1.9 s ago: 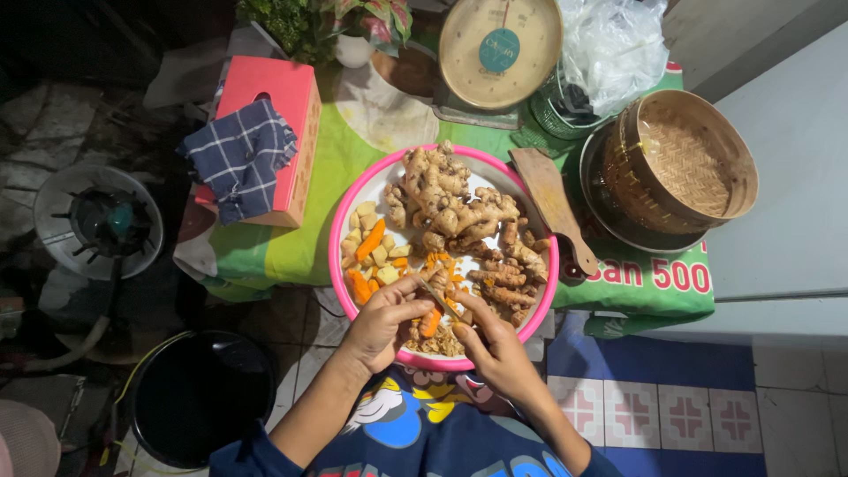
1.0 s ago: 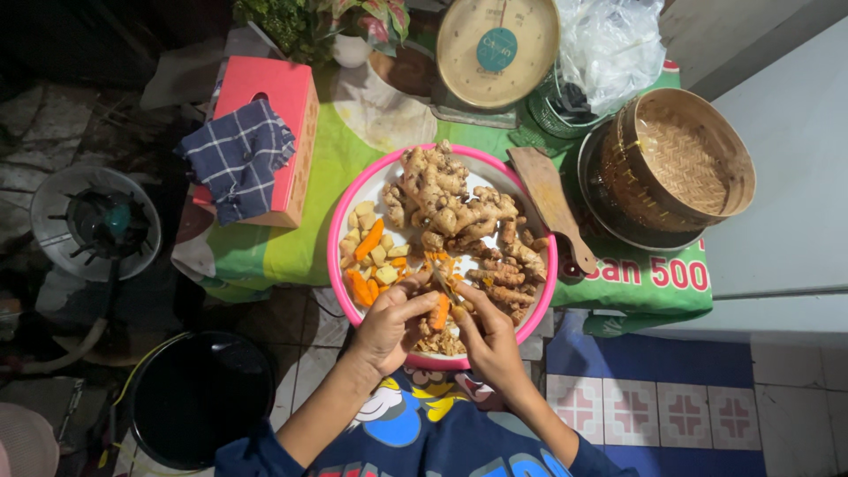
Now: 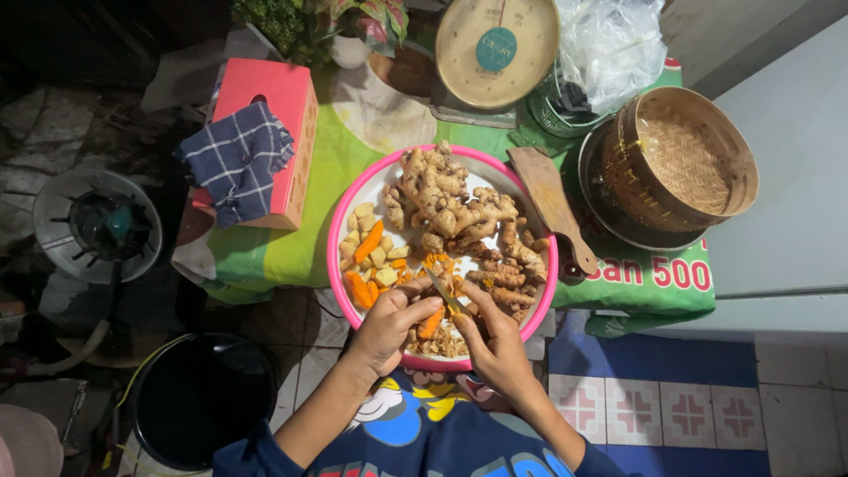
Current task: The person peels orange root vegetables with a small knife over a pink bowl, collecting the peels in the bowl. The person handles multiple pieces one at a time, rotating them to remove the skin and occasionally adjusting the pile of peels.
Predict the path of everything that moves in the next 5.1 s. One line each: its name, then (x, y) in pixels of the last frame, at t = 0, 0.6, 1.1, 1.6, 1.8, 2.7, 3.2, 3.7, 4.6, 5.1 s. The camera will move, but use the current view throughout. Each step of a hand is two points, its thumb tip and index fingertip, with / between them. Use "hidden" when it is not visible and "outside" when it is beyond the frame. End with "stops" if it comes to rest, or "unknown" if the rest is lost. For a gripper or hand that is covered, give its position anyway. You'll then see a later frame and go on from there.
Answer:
small kitchen knife: (456, 306) (457, 302) (469, 300) (435, 329) (435, 330) (444, 320) (443, 318) (463, 312) (473, 297) (516, 242)
orange turmeric root: (436, 311) (439, 318) (416, 282) (414, 283) (415, 283) (419, 280) (426, 285) (434, 290) (427, 261) (418, 229)
left hand: (434, 302)/(445, 283) (442, 307)/(450, 299) (410, 280)/(416, 255) (400, 279)/(400, 249) (403, 279)/(398, 250) (409, 280)/(401, 244) (412, 307)/(413, 256) (423, 287)/(425, 262) (421, 283)/(411, 235) (417, 246)/(409, 194)
right hand: (458, 318)/(461, 284) (459, 309)/(462, 285) (476, 301)/(459, 293) (437, 343)/(436, 304) (436, 341)/(434, 304) (446, 330)/(445, 297) (445, 326)/(447, 291) (470, 302)/(464, 280) (463, 293)/(461, 306) (532, 225)/(488, 236)

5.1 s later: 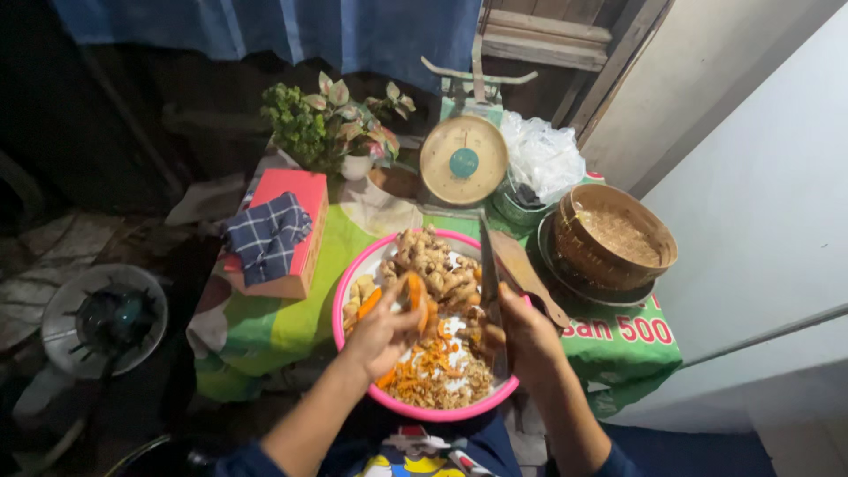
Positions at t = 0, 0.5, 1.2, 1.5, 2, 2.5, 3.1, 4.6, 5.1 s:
small kitchen knife: (494, 299) (473, 322) (454, 340) (441, 338) (442, 319) (453, 324) (447, 333) (435, 344) (438, 335)
orange turmeric root: (416, 301) (437, 288) (436, 296) (426, 289) (431, 301) (442, 308) (436, 318) (425, 328) (426, 330)
left hand: (416, 312)/(408, 275) (426, 302)/(423, 267) (429, 316)/(420, 270) (420, 312)/(414, 261) (429, 320)/(424, 284) (437, 322)/(436, 289) (431, 328)/(427, 300) (417, 331)/(420, 310) (418, 330)/(417, 311)
right hand: (504, 284)/(472, 297) (473, 317)/(459, 294) (453, 351)/(451, 315) (439, 349)/(440, 315) (440, 328)/(445, 309) (454, 329)/(453, 309) (448, 338)/(446, 322) (436, 349)/(436, 324) (435, 341)/(438, 316)

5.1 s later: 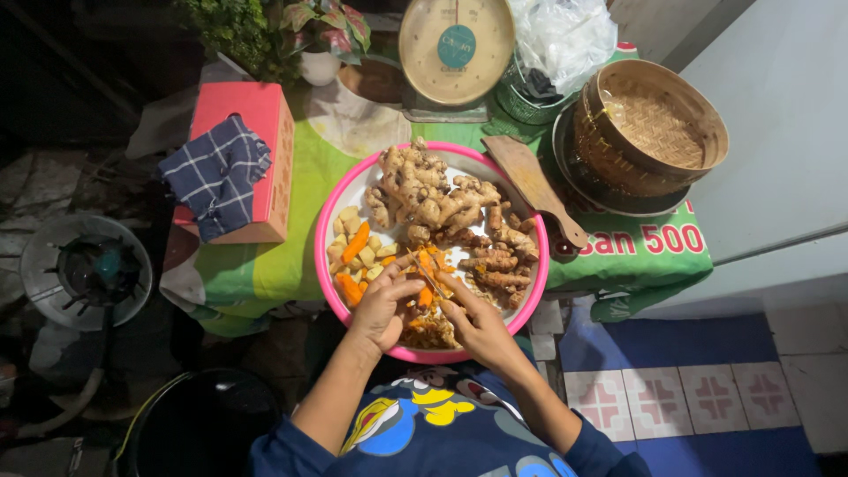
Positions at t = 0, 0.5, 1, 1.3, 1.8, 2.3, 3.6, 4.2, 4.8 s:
small kitchen knife: (441, 295) (451, 293) (441, 303) (437, 306) (438, 296) (466, 304) (439, 295) (463, 292) (468, 302)
orange turmeric root: (427, 280) (435, 292) (417, 283) (419, 285) (424, 290) (426, 297) (422, 300) (433, 299) (415, 285)
left hand: (417, 282)/(414, 257) (425, 292)/(428, 268) (407, 279)/(415, 257) (408, 284)/(416, 260) (414, 284)/(423, 263) (418, 289)/(429, 271) (420, 292)/(426, 272) (426, 295)/(435, 277) (410, 277)/(416, 262)
right hand: (438, 302)/(439, 273) (454, 286)/(445, 271) (443, 309)/(441, 278) (441, 313)/(438, 282) (440, 306)/(436, 274) (466, 283)/(452, 271) (439, 302)/(438, 272) (465, 285)/(458, 270) (479, 285)/(462, 290)

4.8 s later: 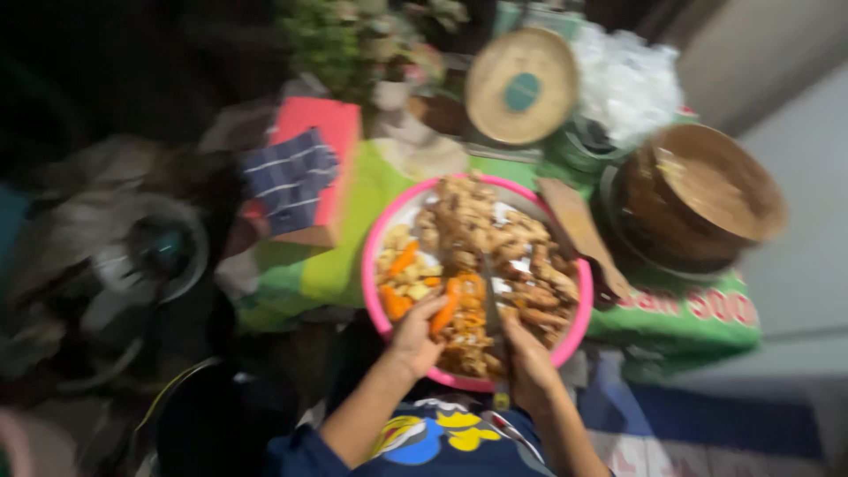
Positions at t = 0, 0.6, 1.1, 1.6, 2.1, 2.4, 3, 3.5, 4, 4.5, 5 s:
small kitchen knife: (496, 331) (453, 321) (452, 311) (462, 302) (483, 317) (467, 308) (478, 306) (480, 314) (460, 332) (460, 325) (449, 315)
orange turmeric root: (447, 306) (432, 311) (436, 317) (447, 320) (448, 310) (446, 317) (457, 312) (437, 289) (431, 277) (429, 275) (418, 272)
left hand: (443, 297)/(451, 284) (429, 305)/(437, 283) (436, 305)/(442, 290) (446, 311)/(456, 297) (448, 303)/(455, 290) (452, 307)/(457, 294) (459, 317)/(462, 301) (431, 286)/(439, 265) (427, 289)/(417, 252) (426, 297)/(410, 249) (423, 292)/(403, 252)
right hand: (509, 316)/(491, 319) (456, 333)/(453, 303) (452, 317)/(456, 292) (466, 310)/(463, 292) (487, 308)/(474, 293) (468, 321)/(470, 291) (483, 309)/(471, 303) (481, 321)/(485, 308) (460, 343)/(465, 301) (460, 338)/(462, 299) (451, 328)/(451, 299)

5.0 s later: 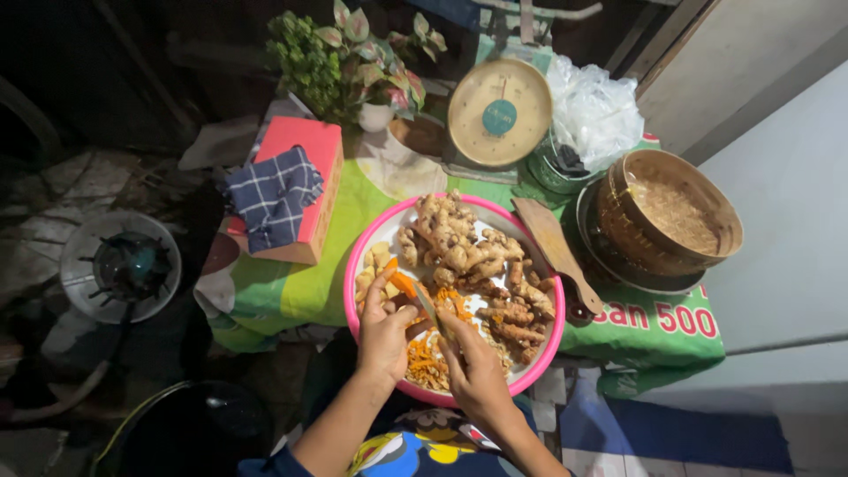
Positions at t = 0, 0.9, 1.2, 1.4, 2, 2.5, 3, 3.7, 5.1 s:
small kitchen knife: (440, 329) (424, 319) (415, 321) (415, 320) (419, 322) (420, 323) (450, 328) (434, 321) (431, 301)
orange turmeric root: (408, 288) (383, 293) (386, 296) (387, 300) (393, 304) (398, 306) (397, 303) (399, 303) (399, 284)
left hand: (414, 308)/(394, 269) (398, 305)/(364, 274) (398, 310)/(377, 274) (402, 312)/(381, 280) (408, 317)/(391, 285) (412, 319)/(394, 287) (398, 313)/(390, 282) (394, 307)/(404, 288) (394, 286)/(398, 262)
right hand: (442, 342)/(442, 313) (430, 329)/(423, 301) (419, 337)/(413, 305) (416, 334)/(412, 305) (422, 332)/(417, 308) (424, 333)/(420, 306) (454, 318)/(439, 297) (441, 327)/(427, 309) (435, 298)/(426, 271)

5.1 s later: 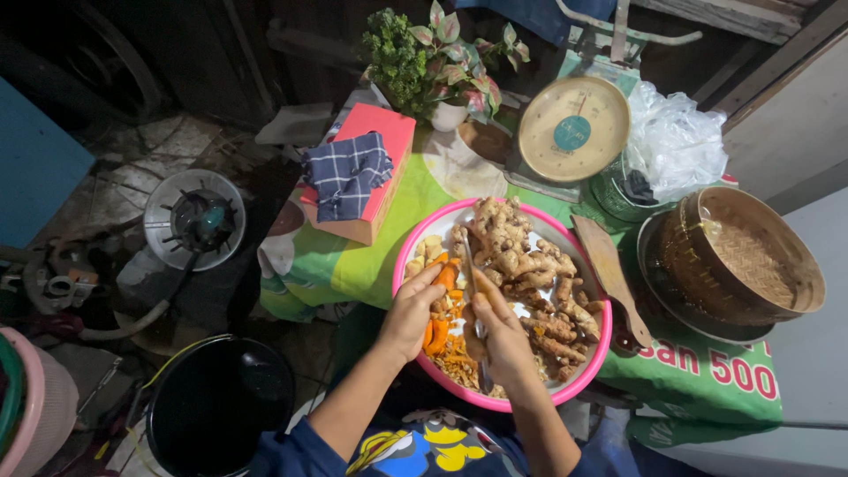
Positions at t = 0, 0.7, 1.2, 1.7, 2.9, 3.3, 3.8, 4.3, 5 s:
small kitchen knife: (476, 305) (465, 310) (462, 304) (465, 310) (465, 302) (494, 290) (471, 304) stops
orange turmeric root: (445, 282) (448, 285) (448, 288) (456, 280) (456, 289) (459, 295) (456, 291) stops
left hand: (441, 283)/(448, 261) (446, 286)/(458, 266) (444, 290)/(455, 273) (452, 291)/(461, 269) (449, 291)/(461, 280) (453, 296)/(465, 279) stops
right hand: (480, 302)/(475, 274) (462, 319)/(468, 282) (460, 318)/(462, 287) (466, 320)/(466, 286) (467, 316)/(471, 291) (494, 299)/(492, 277) (473, 320)/(483, 285) (468, 316)/(475, 283) (468, 314)/(476, 283)

